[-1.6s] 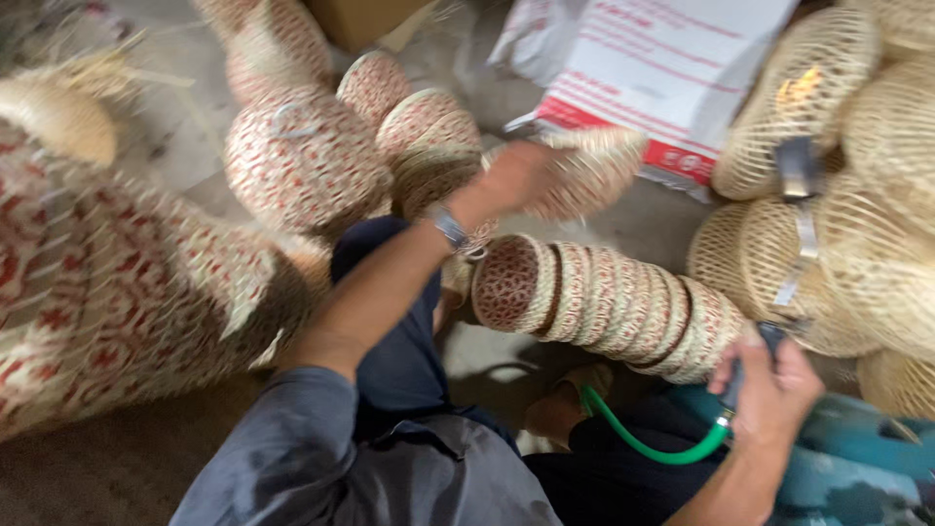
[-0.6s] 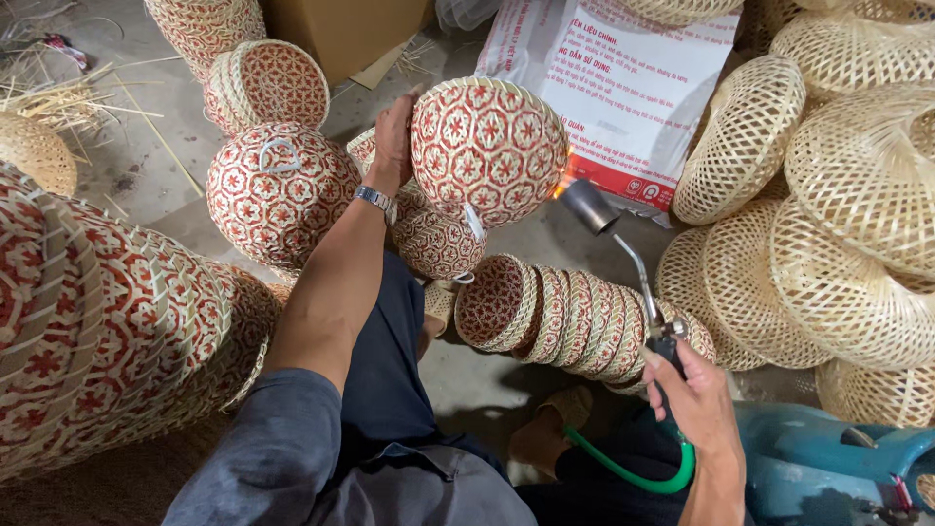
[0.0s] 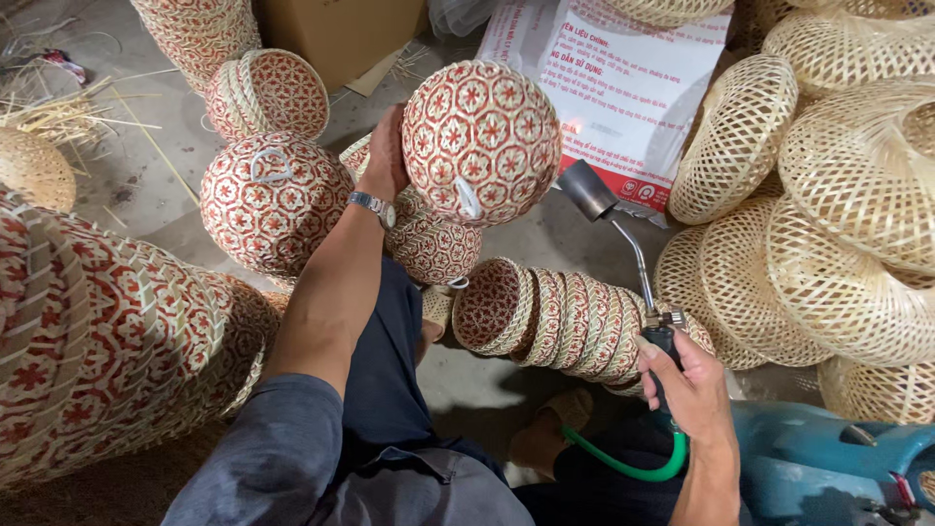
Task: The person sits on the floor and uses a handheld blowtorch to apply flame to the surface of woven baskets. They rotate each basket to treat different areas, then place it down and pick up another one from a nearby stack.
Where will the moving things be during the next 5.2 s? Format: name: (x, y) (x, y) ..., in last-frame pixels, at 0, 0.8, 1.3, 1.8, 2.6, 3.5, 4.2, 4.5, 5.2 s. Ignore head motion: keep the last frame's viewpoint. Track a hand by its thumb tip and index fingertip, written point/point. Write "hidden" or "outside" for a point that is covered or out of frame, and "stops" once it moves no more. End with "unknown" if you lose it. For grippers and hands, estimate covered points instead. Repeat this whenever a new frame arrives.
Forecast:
gas blowtorch with green hose: (656, 321) (627, 331) (601, 314) (595, 302) (615, 260) (598, 294) (642, 276) (659, 273) (642, 221)
red-patterned woven basket: (481, 142) (478, 119) (470, 104) (475, 109) (492, 153) (467, 138) (476, 131) (509, 121) (534, 148)
left hand: (401, 104)/(426, 105) (401, 105)/(437, 103) (390, 114)/(431, 106) (405, 99)/(426, 108) (461, 132)/(461, 157) (417, 123)/(432, 116) (477, 171)/(488, 173) (492, 197)/(496, 196) (514, 226)/(509, 225)
right hand: (645, 348)/(638, 350) (622, 352)/(616, 354) (590, 339)/(585, 342) (582, 324)/(578, 329) (605, 281)/(604, 289) (587, 320)/(589, 331) (630, 301)/(631, 316) (644, 294)/(644, 309) (624, 243)/(629, 253)

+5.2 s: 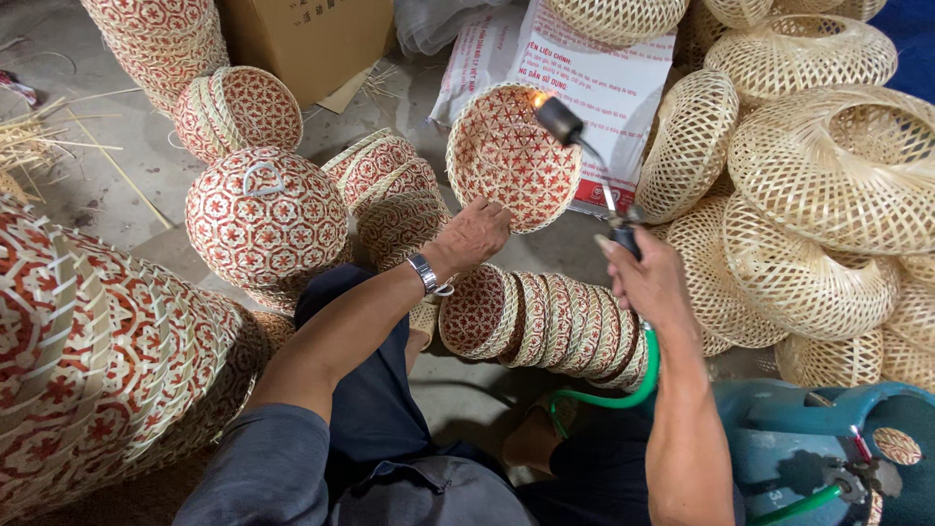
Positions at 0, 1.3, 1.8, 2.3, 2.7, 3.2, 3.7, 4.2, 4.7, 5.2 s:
gas blowtorch with green hose: (618, 224) (659, 283) (639, 227) (659, 233) (606, 273) (581, 275) (577, 290) (588, 279) (616, 271) (635, 277)
red-patterned woven basket: (513, 156) (513, 152) (542, 206) (549, 259) (553, 187) (533, 151) (509, 127) (507, 121) (509, 132) (513, 148)
left hand: (496, 232)/(492, 231) (499, 234)/(496, 231) (558, 290)/(571, 261) (493, 225)/(478, 231) (496, 203)/(490, 195) (481, 191)/(475, 174) (472, 181)/(448, 159) (469, 177)/(446, 155) (468, 180)/(450, 163) (463, 176)/(452, 163)
right hand: (602, 245)/(608, 254) (640, 299)/(641, 309) (598, 238)/(619, 249) (631, 249)/(643, 262) (586, 295)/(589, 302) (565, 291)/(581, 300) (567, 303)/(578, 312) (567, 296)/(574, 309) (594, 288)/(598, 299) (610, 298)/(616, 312)

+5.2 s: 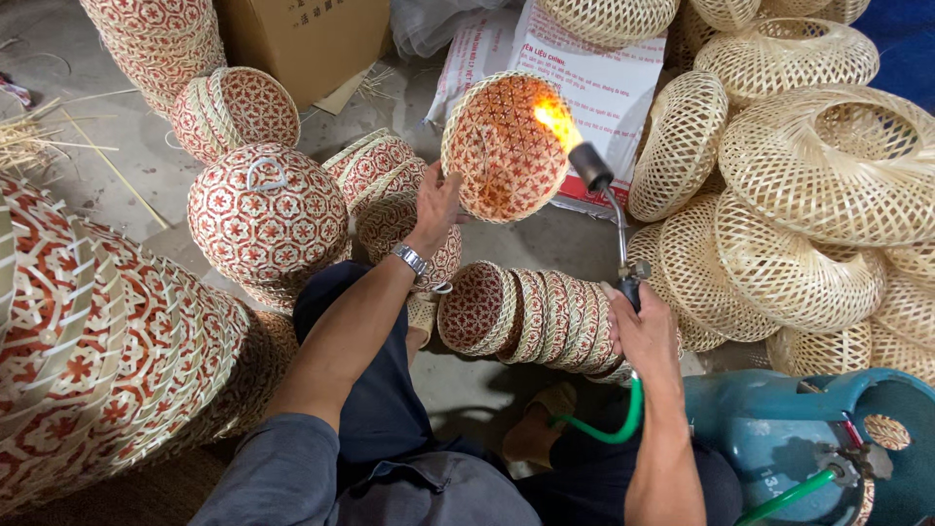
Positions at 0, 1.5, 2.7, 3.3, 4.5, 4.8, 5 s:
gas blowtorch with green hose: (628, 273) (638, 305) (646, 321) (608, 312) (658, 296) (678, 328) (664, 329)
red-patterned woven basket: (507, 146) (503, 206) (493, 175) (486, 154) (457, 94) (355, 95) (263, 150)
left hand: (457, 174)/(446, 162) (451, 193)/(449, 157) (441, 145)/(451, 147) (448, 149)/(447, 168) (403, 109)/(408, 102) (292, 144)/(281, 115) (208, 222)/(215, 192)
right hand: (604, 294)/(610, 308) (626, 321)/(627, 334) (638, 335)/(632, 348) (607, 331)/(600, 339) (649, 321)/(643, 324) (668, 343)/(663, 349) (658, 344)/(653, 351)

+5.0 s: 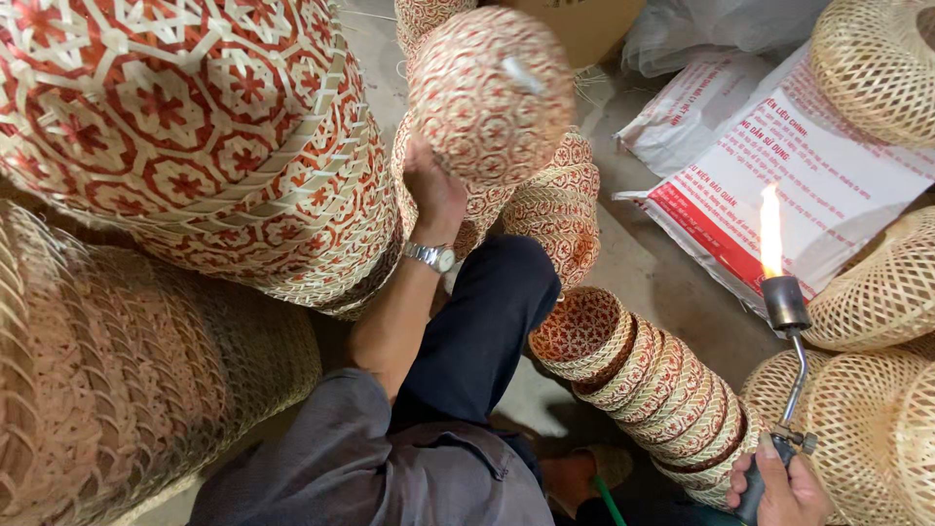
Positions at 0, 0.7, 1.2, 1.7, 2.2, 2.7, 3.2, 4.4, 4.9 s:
gas blowtorch with green hose: (780, 435) (759, 426) (763, 414) (783, 421) (785, 426) (742, 401) (748, 378) (772, 423) (776, 417)
red-patterned woven basket: (491, 96) (457, 150) (462, 132) (487, 140) stops
red-patterned woven basket: (577, 330) (577, 330) (577, 330) (577, 330) (564, 326) (563, 348) (648, 324) (682, 211) (657, 188)
red-patterned woven basket: hidden hidden hidden hidden hidden (611, 363) (711, 340) (671, 283) (671, 283)
left hand: (419, 137)/(433, 116) (514, 176)/(475, 114) (488, 103)/(453, 75) (640, 306)/(615, 293) (582, 364)/(578, 348) (613, 387)/(590, 377) (658, 383)/(655, 378) (652, 147)/(637, 165) (609, 111)/(621, 115)
right hand: (766, 447)/(755, 452) (743, 438)/(732, 436) (744, 427)/(736, 426) (754, 429)/(749, 430) (755, 434)/(746, 439) (695, 399)/(712, 423) (678, 359)/(747, 381) (750, 430)/(736, 450) (755, 433)/(745, 449)

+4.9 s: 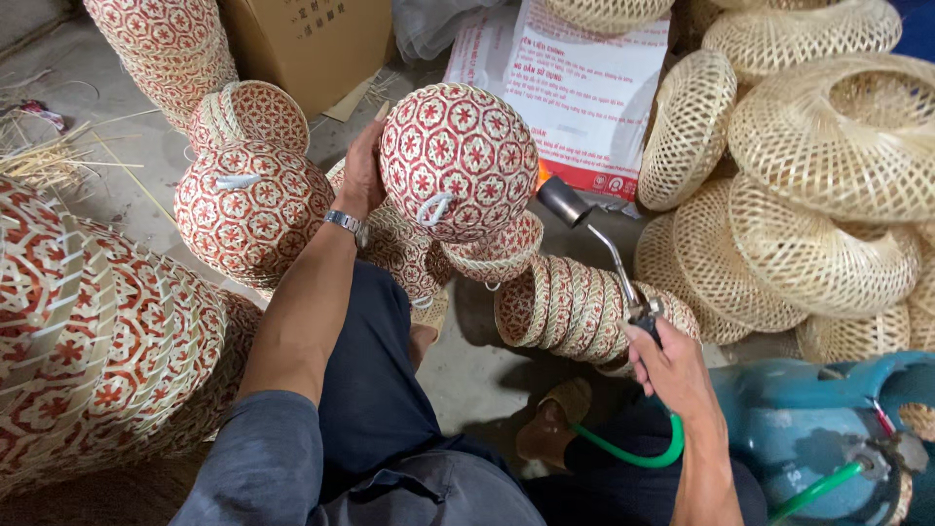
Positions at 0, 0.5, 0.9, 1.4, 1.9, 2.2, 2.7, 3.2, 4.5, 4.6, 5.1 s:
gas blowtorch with green hose: (637, 308) (612, 311) (593, 319) (620, 300) (632, 280) (609, 281) (587, 277) (612, 286) (634, 241) (627, 224) (628, 198)
red-patterned woven basket: (459, 162) (466, 140) (454, 130) (458, 139) (469, 168) (465, 149) (467, 150) (450, 147) (474, 131) (480, 137) (499, 149)
left hand: (379, 116)/(398, 112) (384, 134)/(414, 124) (375, 129)/(405, 120) (387, 126)/(399, 128) (434, 150)/(432, 168) (443, 146)/(443, 163) (424, 146)/(438, 143) (400, 139)/(411, 132) (477, 215)/(483, 212) (480, 220)/(484, 218) (507, 241)/(508, 236)
right hand: (628, 330)/(629, 347) (599, 333)/(600, 348) (587, 338)/(593, 353) (612, 318)/(616, 339) (622, 293)/(629, 318) (601, 295)/(609, 316) (577, 296)/(585, 312) (596, 303)/(603, 318) (615, 251)/(624, 275) (606, 236)/(613, 257) (590, 211)/(603, 226)

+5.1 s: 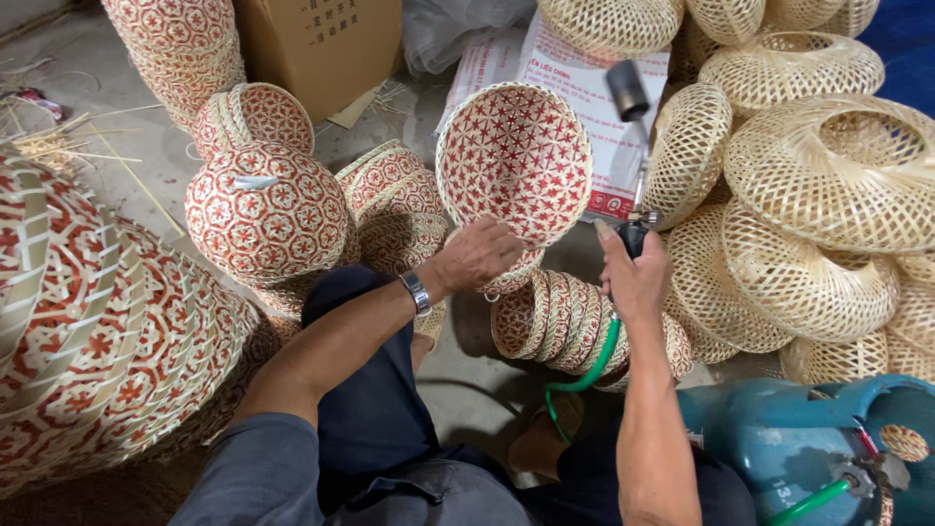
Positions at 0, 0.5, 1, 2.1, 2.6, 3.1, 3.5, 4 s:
gas blowtorch with green hose: (637, 219) (651, 228) (659, 258) (587, 308) (612, 296) (639, 291) (628, 280) (582, 296)
red-patterned woven basket: (514, 165) (552, 233) (542, 235) (474, 121) (481, 132) (501, 166) (505, 199) (523, 204)
left hand: (515, 255)/(515, 250) (541, 245)/(533, 185) (480, 207)/(477, 210) (443, 180)/(437, 166) (436, 178)/(421, 167) (441, 176)/(432, 165) (454, 178)/(449, 187) (469, 189)/(455, 162)
right hand: (600, 229)/(611, 245) (612, 248)/(636, 255) (637, 271)/(634, 276) (578, 330)/(586, 333) (595, 316)/(600, 325) (622, 309)/(626, 322) (614, 301)/(615, 307) (576, 314)/(594, 315)

